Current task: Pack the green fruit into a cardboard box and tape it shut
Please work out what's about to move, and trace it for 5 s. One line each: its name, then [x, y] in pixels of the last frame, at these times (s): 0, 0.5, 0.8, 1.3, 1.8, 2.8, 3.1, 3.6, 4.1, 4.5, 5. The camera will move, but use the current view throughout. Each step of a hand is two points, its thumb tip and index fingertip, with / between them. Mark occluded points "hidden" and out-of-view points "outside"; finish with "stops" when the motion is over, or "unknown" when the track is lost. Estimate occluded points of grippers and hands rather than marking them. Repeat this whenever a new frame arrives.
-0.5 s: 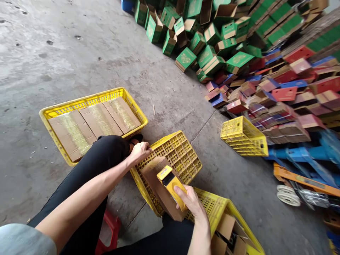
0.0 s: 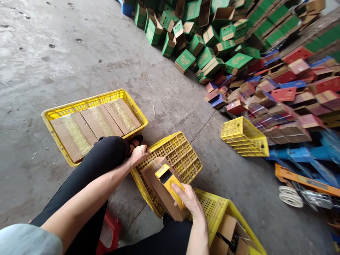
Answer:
yellow tape dispenser: [171, 185] [171, 185] [171, 186] [172, 186] [173, 188] [174, 191] [174, 193] [179, 202] [180, 205] [180, 207] [182, 208]
brown cardboard box: [165, 188] [165, 188] [165, 188] [165, 188] [168, 193] [172, 199] [171, 200] [175, 208] [175, 209] [177, 207] [177, 211]
left hand: [147, 151]/[148, 152] [152, 160]/[150, 157] [154, 164]/[152, 160] [149, 163]/[150, 158] [155, 164]/[157, 159] [152, 188]/[163, 170] [153, 185]/[163, 170] [153, 188]/[164, 175] [152, 195]/[166, 185] [154, 195]/[167, 184] [155, 198]/[170, 188]
right hand: [172, 183]/[175, 193] [172, 184]/[175, 192] [172, 185]/[174, 191] [172, 187]/[175, 194] [174, 187]/[175, 193] [172, 186]/[175, 195] [171, 188]/[174, 197] [176, 199]/[179, 207] unknown

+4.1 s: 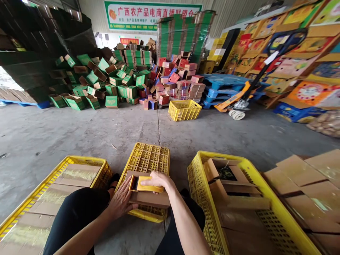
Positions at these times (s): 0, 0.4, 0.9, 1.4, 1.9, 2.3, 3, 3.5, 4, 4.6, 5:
yellow tape dispenser: [149, 184] [151, 185] [151, 184] [151, 186] [155, 188] [151, 191] [160, 188] [160, 187] [161, 189] [167, 188] [168, 189]
left hand: [137, 203]/[135, 182] [137, 201]/[135, 181] [138, 202]/[138, 182] [139, 202]/[138, 182] [138, 202]/[138, 181] [138, 204]/[141, 184] [140, 202]/[142, 178] [142, 206]/[146, 183] [144, 202]/[148, 183] [145, 204]/[148, 181] [145, 208]/[150, 185]

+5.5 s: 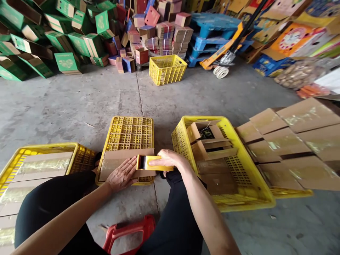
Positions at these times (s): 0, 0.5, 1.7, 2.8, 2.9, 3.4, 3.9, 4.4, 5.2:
yellow tape dispenser: [154, 163] [159, 160] [165, 160] [164, 160] [164, 160] [165, 165] [171, 164] [172, 166] [187, 171]
left hand: [137, 178]/[141, 162] [138, 179]/[141, 161] [139, 180]/[146, 163] [134, 174]/[144, 164] [130, 171]/[141, 164] [141, 179]/[150, 161] [141, 178]/[151, 162] [143, 181]/[154, 167] [144, 181]/[155, 168]
right hand: [151, 165]/[161, 166] [155, 163]/[165, 163] [160, 162]/[171, 162] unknown

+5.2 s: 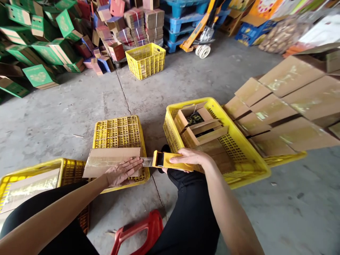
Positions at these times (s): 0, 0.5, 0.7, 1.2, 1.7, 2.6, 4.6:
yellow tape dispenser: [172, 161] [170, 162] [167, 162] [156, 160] [147, 159] [153, 154] [93, 156]
brown cardboard box: [113, 163] [113, 163] [112, 163] [111, 162] [111, 164] [113, 166] [105, 166]
left hand: [134, 180]/[141, 165] [134, 180]/[142, 165] [134, 179]/[142, 165] [134, 179]/[141, 164] [134, 177]/[141, 163] [140, 175]/[141, 157] [73, 154]/[80, 158]
right hand: [168, 162]/[174, 167] [166, 163]/[175, 166] [161, 163]/[171, 166] [149, 162]/[159, 164] [145, 157]/[146, 153] [150, 151]/[153, 148] [86, 153]/[104, 156]

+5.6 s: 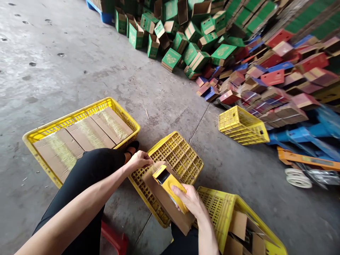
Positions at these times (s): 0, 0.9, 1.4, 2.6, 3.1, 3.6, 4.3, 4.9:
yellow tape dispenser: [170, 186] [170, 185] [170, 186] [176, 193] [185, 205] [183, 204] [190, 215] [191, 218]
brown cardboard box: [168, 198] [169, 197] [171, 198] [173, 201] [174, 203] stops
left hand: [155, 162]/[150, 164] [154, 168]/[151, 160] [157, 189]/[162, 167] [160, 200]/[166, 173] [161, 204]/[167, 175] [162, 211]/[172, 183] [164, 217]/[174, 188] [169, 220]/[179, 191]
right hand: [171, 186]/[173, 193] [170, 183]/[174, 191] [170, 184]/[173, 191] [175, 193]/[180, 200] [183, 203]/[188, 211] [181, 205]/[185, 209] [189, 214]/[193, 221] [191, 219]/[197, 228]

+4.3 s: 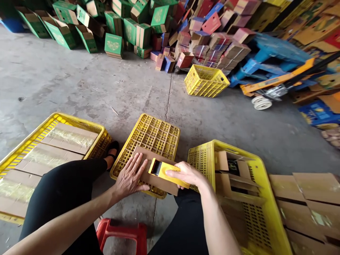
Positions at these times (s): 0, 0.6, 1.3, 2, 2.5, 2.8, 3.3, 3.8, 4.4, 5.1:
yellow tape dispenser: [168, 174] [170, 175] [178, 176] [180, 181] [186, 184] [189, 187] [192, 188] [196, 192] [193, 191] [202, 201]
brown cardboard box: [153, 171] [153, 170] [154, 169] [151, 168] [151, 169] [151, 169] [152, 169] [151, 168] [152, 162] [155, 164]
left hand: [150, 187]/[149, 159] [156, 188]/[155, 159] [150, 185]/[154, 159] [155, 185]/[160, 163] [154, 185]/[161, 164] [152, 186]/[161, 165] [153, 186]/[161, 165] [152, 186]/[160, 164] [151, 178]/[162, 162] [164, 189]/[174, 173]
right hand: [165, 173]/[173, 177] [168, 176]/[178, 180] [174, 178]/[181, 181] [176, 182]/[183, 186] [180, 184]/[187, 189] [184, 186]/[192, 193] [190, 186]/[195, 194] [193, 192]/[198, 200] [189, 188]/[196, 196] [199, 198]/[200, 206]

